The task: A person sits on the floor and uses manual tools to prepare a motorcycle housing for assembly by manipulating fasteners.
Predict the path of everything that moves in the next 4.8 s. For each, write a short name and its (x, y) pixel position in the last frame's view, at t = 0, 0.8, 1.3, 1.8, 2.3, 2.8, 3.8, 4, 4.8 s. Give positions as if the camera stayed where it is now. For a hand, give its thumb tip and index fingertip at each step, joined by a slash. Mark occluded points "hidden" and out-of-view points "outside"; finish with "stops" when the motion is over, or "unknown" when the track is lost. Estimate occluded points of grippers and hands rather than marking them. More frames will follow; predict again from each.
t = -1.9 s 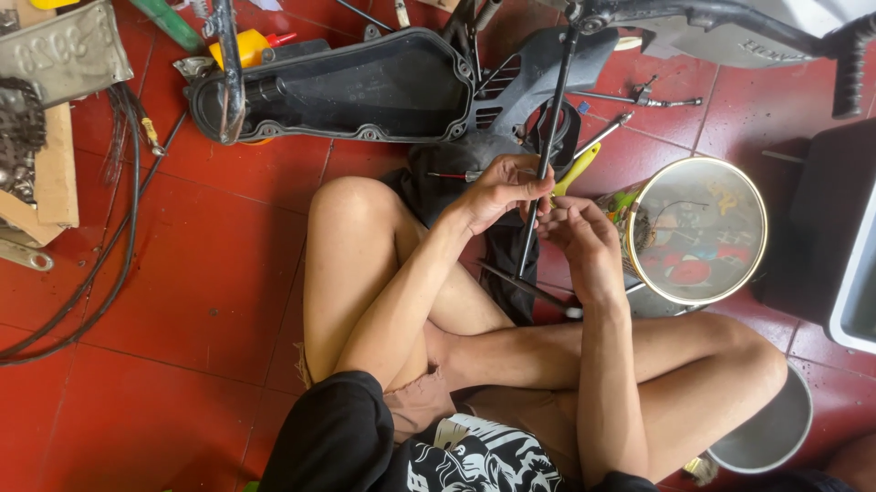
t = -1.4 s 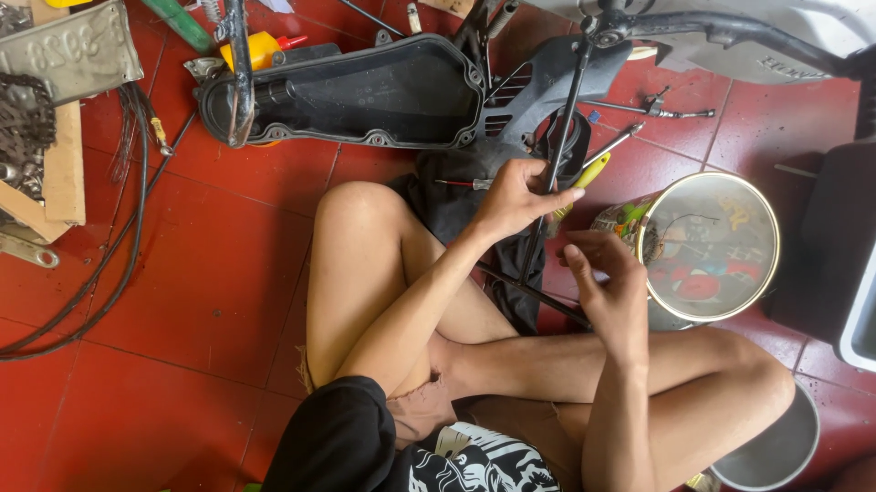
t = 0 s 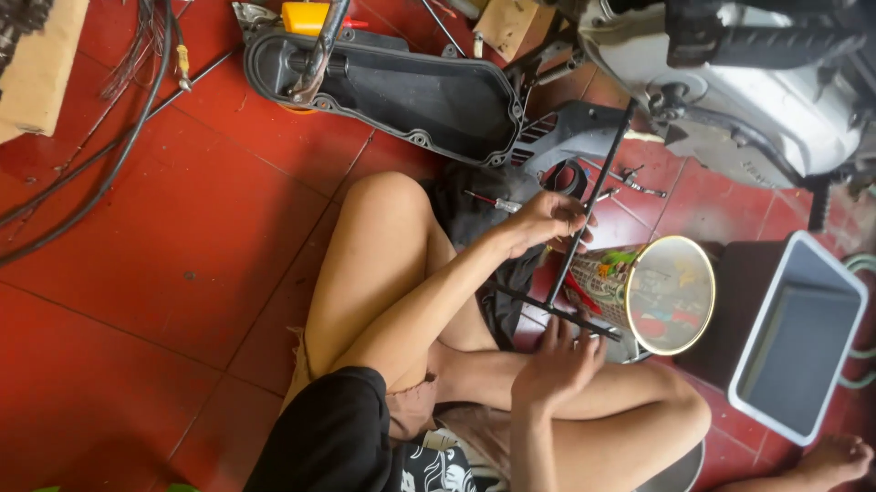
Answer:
black T-handle socket wrench: (590, 205) (597, 220) (600, 212) (608, 219) (612, 224) (615, 215) (606, 217) stops
left hand: (586, 228)/(591, 224) (581, 239)/(600, 231) (587, 240)/(592, 237) (600, 242)/(602, 248) (610, 244)/(604, 252) (603, 239)/(611, 245) (600, 231)/(609, 222) (603, 229)/(607, 224) (602, 232)/(600, 218)
right hand: (592, 337)/(593, 317) (574, 327)/(571, 313) (542, 337)/(548, 330) (560, 324)/(562, 324) (542, 330)/(624, 338) (575, 325)/(585, 304) (534, 332)/(613, 336) (536, 325)/(594, 315) (517, 346)/(538, 330)

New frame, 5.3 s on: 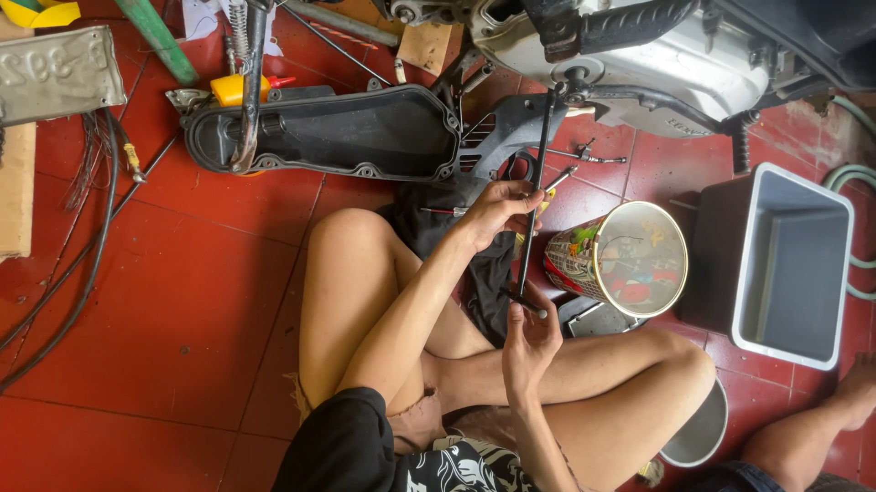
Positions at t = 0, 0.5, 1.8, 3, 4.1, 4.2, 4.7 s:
left hand: (542, 199)/(542, 203) (543, 202)/(549, 190) (541, 202)/(548, 191) (541, 198)/(553, 189) (543, 193)/(537, 192) (543, 193)/(539, 191) (537, 187)/(544, 181)
right hand: (512, 305)/(534, 283) (548, 300)/(517, 291) (552, 297)/(518, 278) (525, 298)/(521, 303) (505, 296)/(505, 279) (510, 293)/(505, 277) (529, 295)/(537, 273)

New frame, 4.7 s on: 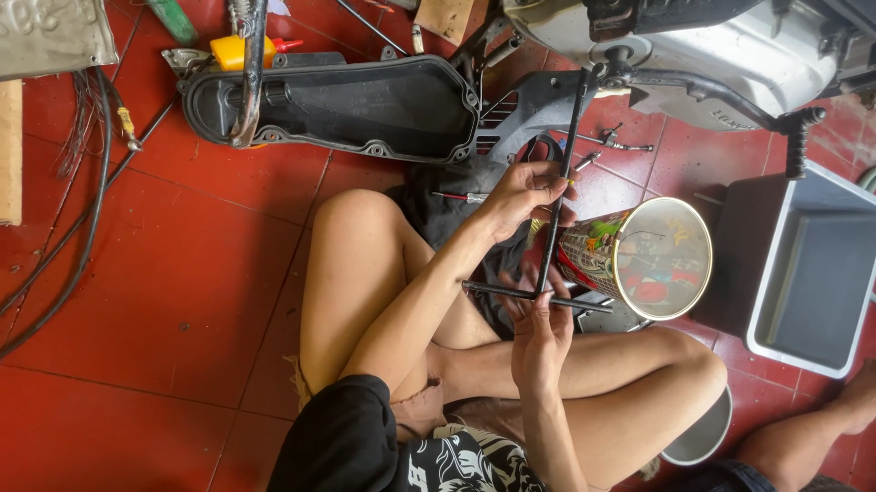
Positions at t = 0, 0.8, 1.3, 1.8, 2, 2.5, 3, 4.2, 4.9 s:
right hand: (547, 296)/(557, 273) (546, 305)/(536, 283) (560, 302)/(539, 296) (507, 320)/(538, 300) (521, 311)/(551, 285) (553, 297)/(552, 278) (533, 302)/(538, 277) (523, 306)/(560, 289) (506, 274)/(530, 253)

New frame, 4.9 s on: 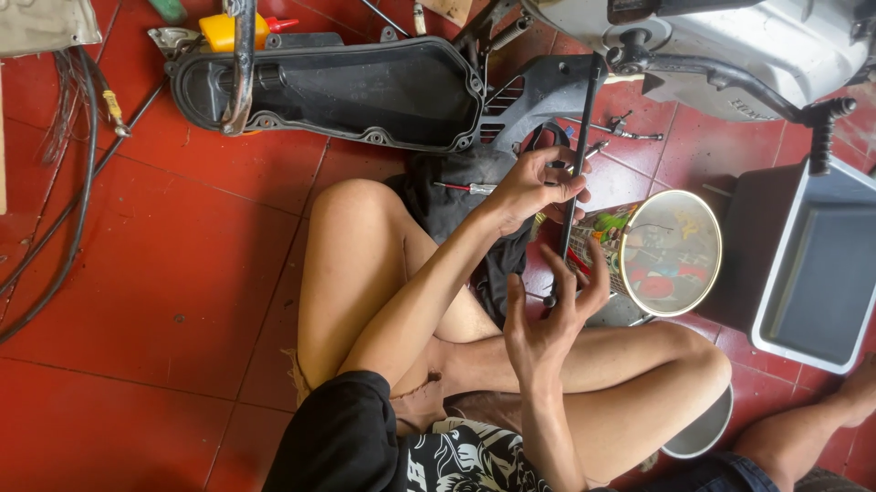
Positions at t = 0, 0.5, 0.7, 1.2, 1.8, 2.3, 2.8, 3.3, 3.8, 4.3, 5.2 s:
left hand: (584, 180)/(584, 166) (587, 178)/(586, 165) (587, 182)/(587, 167) (590, 177)/(586, 169) (592, 222)/(577, 261) (591, 244)/(561, 260) (593, 266)/(567, 267) (583, 279)/(556, 278) (582, 286)/(549, 292) (578, 288)/(558, 289) (567, 270)/(566, 267)
right hand: (513, 271)/(539, 251) (551, 258)/(563, 230) (557, 253)/(562, 220) (569, 266)/(571, 244) (571, 265)/(570, 249) (573, 263)/(575, 259) (579, 261)/(578, 255) (640, 284)/(626, 274) (657, 288)/(625, 282) (656, 286)/(622, 287) (548, 308)/(576, 251)

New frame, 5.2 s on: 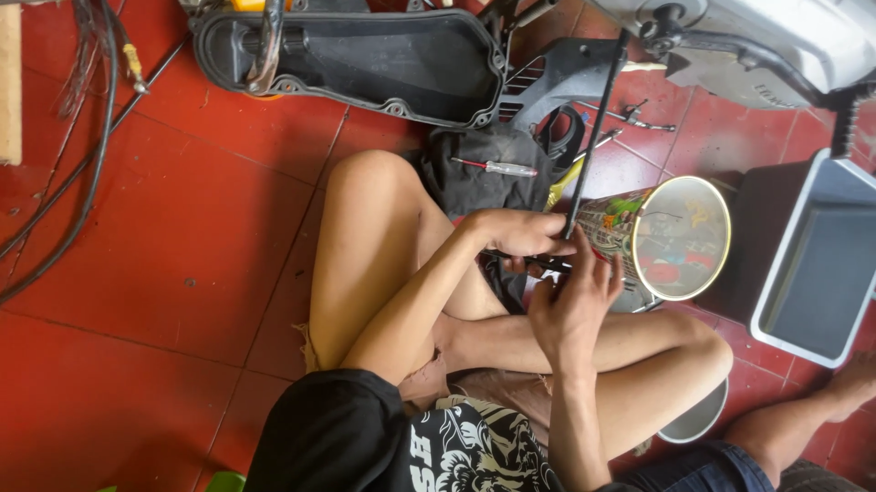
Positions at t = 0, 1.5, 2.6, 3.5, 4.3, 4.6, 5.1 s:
black T-handle socket wrench: (591, 148) (570, 144) (562, 162) (586, 183) (637, 203) (634, 204) (634, 212)
left hand: (573, 248)/(571, 247) (541, 141)/(567, 141) (535, 158)/(554, 148) (568, 203)/(558, 171) (480, 201)/(512, 220) (485, 209)/(514, 225) (478, 208)/(505, 226)
right hand: (553, 284)/(583, 226) (502, 235)/(548, 189) (492, 246)/(521, 228) (564, 260)/(578, 228) (593, 285)/(610, 254) stops

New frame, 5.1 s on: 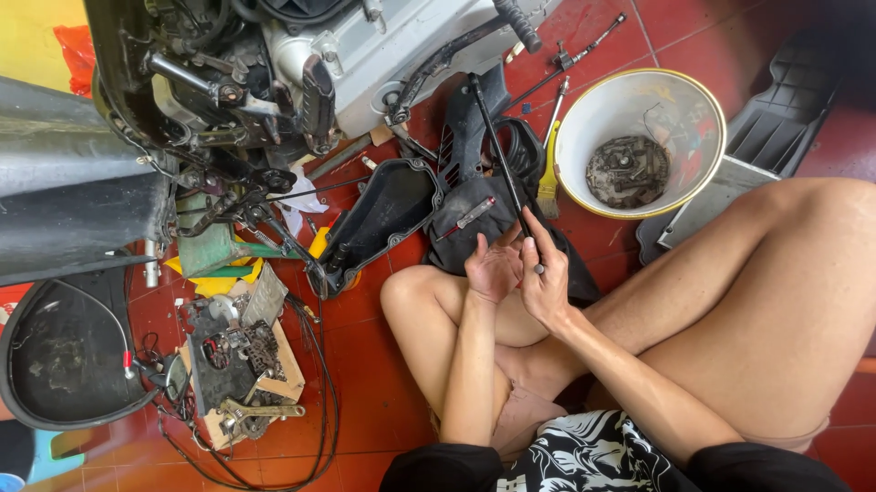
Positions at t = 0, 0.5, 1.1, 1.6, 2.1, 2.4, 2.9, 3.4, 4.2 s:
left hand: (479, 235)/(521, 222) (479, 234)/(519, 222) (474, 234)/(516, 218) (472, 233)/(514, 217) (472, 232)/(514, 217) (472, 232)/(514, 217) (472, 230)/(514, 215) (493, 226)/(532, 216) (515, 251)/(498, 247)
right hand: (532, 241)/(524, 209) (531, 241)/(523, 209) (530, 238)/(522, 208) (529, 239)/(522, 207) (529, 239)/(521, 207) (526, 239)/(519, 208) (526, 237)/(519, 204) (542, 224)/(527, 195) (537, 221)/(517, 202)

